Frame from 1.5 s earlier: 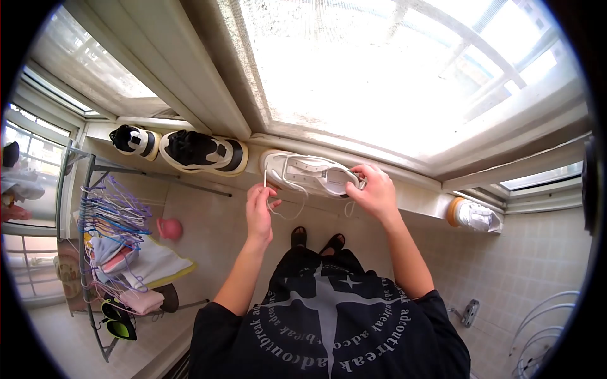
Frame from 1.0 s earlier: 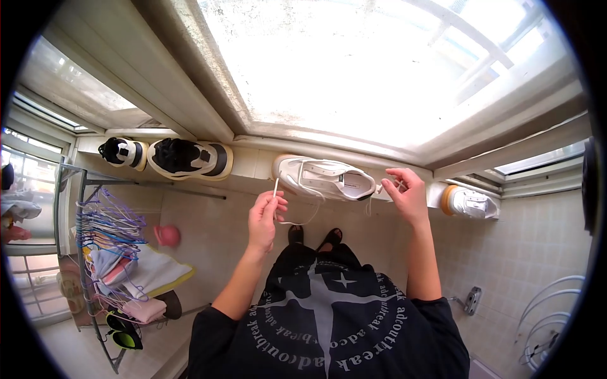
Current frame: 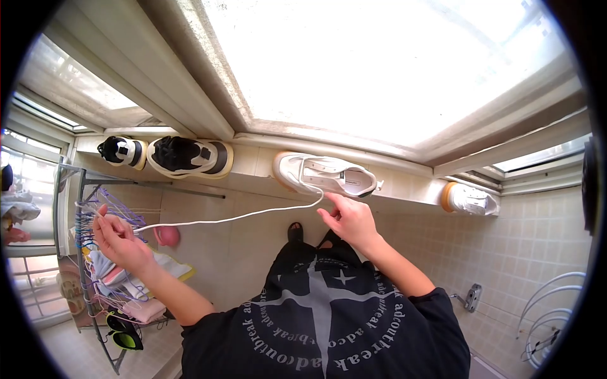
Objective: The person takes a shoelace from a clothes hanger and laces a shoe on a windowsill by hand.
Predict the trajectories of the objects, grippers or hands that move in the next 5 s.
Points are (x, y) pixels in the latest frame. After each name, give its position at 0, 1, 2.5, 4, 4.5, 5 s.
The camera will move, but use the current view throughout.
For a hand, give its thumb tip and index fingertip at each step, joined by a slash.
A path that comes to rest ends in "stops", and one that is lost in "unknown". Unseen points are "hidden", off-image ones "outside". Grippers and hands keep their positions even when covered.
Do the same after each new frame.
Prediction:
white shoelace: (251, 213) (292, 188) (306, 178) (359, 159) (400, 190) (403, 212)
left hand: (98, 219)/(103, 205) (290, 188)/(288, 186) (308, 187)/(306, 185) (307, 193)/(305, 178) (310, 198)/(306, 177) (311, 197)/(306, 177)
right hand: (321, 212)/(327, 199) (306, 194)/(311, 192) (325, 174)/(314, 175) (463, 122)/(458, 114) (544, 190)/(544, 185) (527, 240)/(527, 241)

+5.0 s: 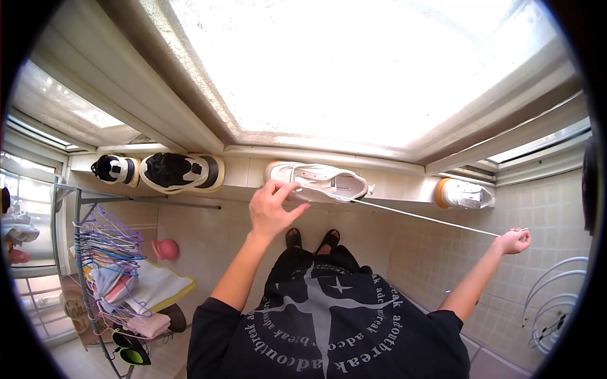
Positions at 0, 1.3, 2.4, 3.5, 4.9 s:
white shoelace: (398, 211) (327, 193) (344, 184) (369, 181) (261, 191)
left hand: (304, 205)/(298, 186) (299, 194)/(303, 185) (296, 192)/(296, 177) (296, 182)/(293, 165) (204, 172)/(200, 174)
right hand: (525, 229)/(525, 230) (333, 215)/(340, 208) (403, 178)/(404, 171) (422, 179)/(424, 180) (324, 221)/(323, 223)

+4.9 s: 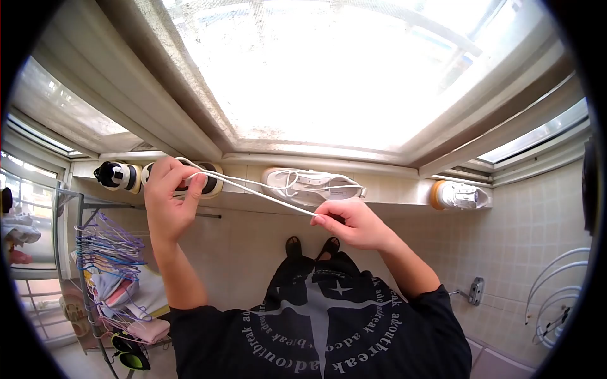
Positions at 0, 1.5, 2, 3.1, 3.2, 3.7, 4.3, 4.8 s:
white sneaker: (314, 187) (303, 189) (300, 190) (301, 188) (302, 189) (302, 191) (302, 194) (300, 195)
white shoelace: (256, 192) (234, 181) stops
left hand: (202, 175)/(199, 177) (288, 181)/(293, 173) (291, 179)/(292, 178) (295, 174)/(298, 170) (297, 176)/(298, 169) (295, 177)/(299, 162) (291, 179)/(295, 163) (291, 178)/(293, 161)
right hand: (317, 221)/(316, 224) (308, 185)/(311, 182) (306, 182)/(312, 181) (310, 175)/(310, 173) (310, 174)/(311, 172) (308, 180)/(301, 173) (303, 183)/(302, 179) (306, 186)/(301, 182)

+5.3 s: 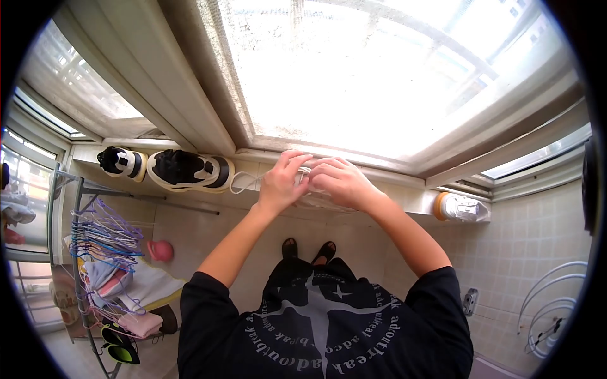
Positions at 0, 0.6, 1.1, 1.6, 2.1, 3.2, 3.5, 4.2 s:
white sneaker: (313, 197) (324, 190) (322, 190) (316, 188) (324, 190) stops
white shoelace: (247, 181) (384, 205) (320, 177) (312, 175) (346, 196) (321, 181) (325, 181) (356, 180)
left hand: (307, 179)/(309, 159) (304, 180)/(302, 161) (305, 182)/(302, 160) (305, 181)/(304, 158) (305, 182)/(306, 171) (314, 202)/(316, 198) (314, 201)/(317, 195) (318, 198)/(320, 191)
right hand: (319, 185)/(318, 185) (522, 253)/(522, 247) (333, 195)/(337, 194) (323, 189)/(327, 189) (386, 224)/(390, 222) (342, 188)/(339, 190) (344, 192)/(343, 190) (398, 173)/(390, 172)

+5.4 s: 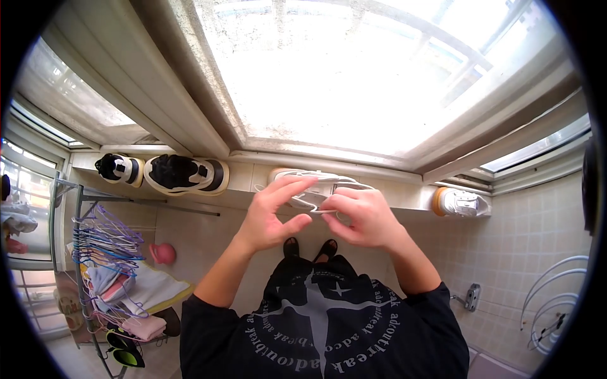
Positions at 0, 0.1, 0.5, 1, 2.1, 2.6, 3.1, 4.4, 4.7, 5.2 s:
white shoelace: (310, 205) (294, 189) (315, 212) (302, 193) (308, 182) (305, 180) (306, 180) (314, 183) (314, 181) (308, 179)
left hand: (313, 218)/(314, 178) (333, 222)/(331, 193) (299, 219)/(300, 216) (308, 206)/(308, 202) (310, 194)/(309, 193) (312, 191)/(310, 191) (310, 193)/(309, 190) (309, 192)/(311, 181) stops
right hand: (328, 218)/(329, 212) (314, 223)/(315, 215) (341, 208)/(339, 203) (338, 206)/(332, 201) (335, 193)/(328, 189) (338, 193)/(332, 191) (334, 191)/(329, 191) (335, 196)/(327, 192) (332, 189)/(325, 187) (322, 189)/(329, 188)

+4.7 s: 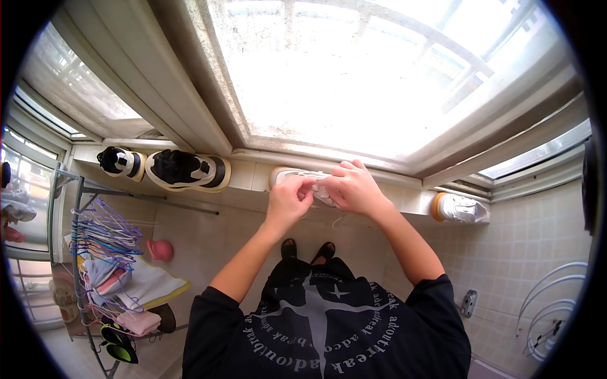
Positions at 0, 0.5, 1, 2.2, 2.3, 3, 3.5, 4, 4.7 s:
white shoelace: (315, 181) (309, 179) (319, 179) (311, 177) (311, 177) (311, 175) (312, 176) (311, 185) (348, 180)
left hand: (311, 191)/(312, 181) (312, 189)/(310, 182) (314, 188)/(313, 182) (300, 167)/(296, 158) (305, 172)/(301, 163) (314, 180)/(310, 166) (315, 181)/(310, 172) (301, 181)/(305, 169) (298, 186)/(308, 174)
right hand: (332, 190)/(326, 187) (323, 189)/(329, 188) (341, 191)/(343, 189) (334, 185)/(331, 176) (329, 181)/(325, 173) (325, 177)/(323, 175) (325, 177)/(321, 178) (327, 167)/(326, 170) (462, 158)/(459, 153)

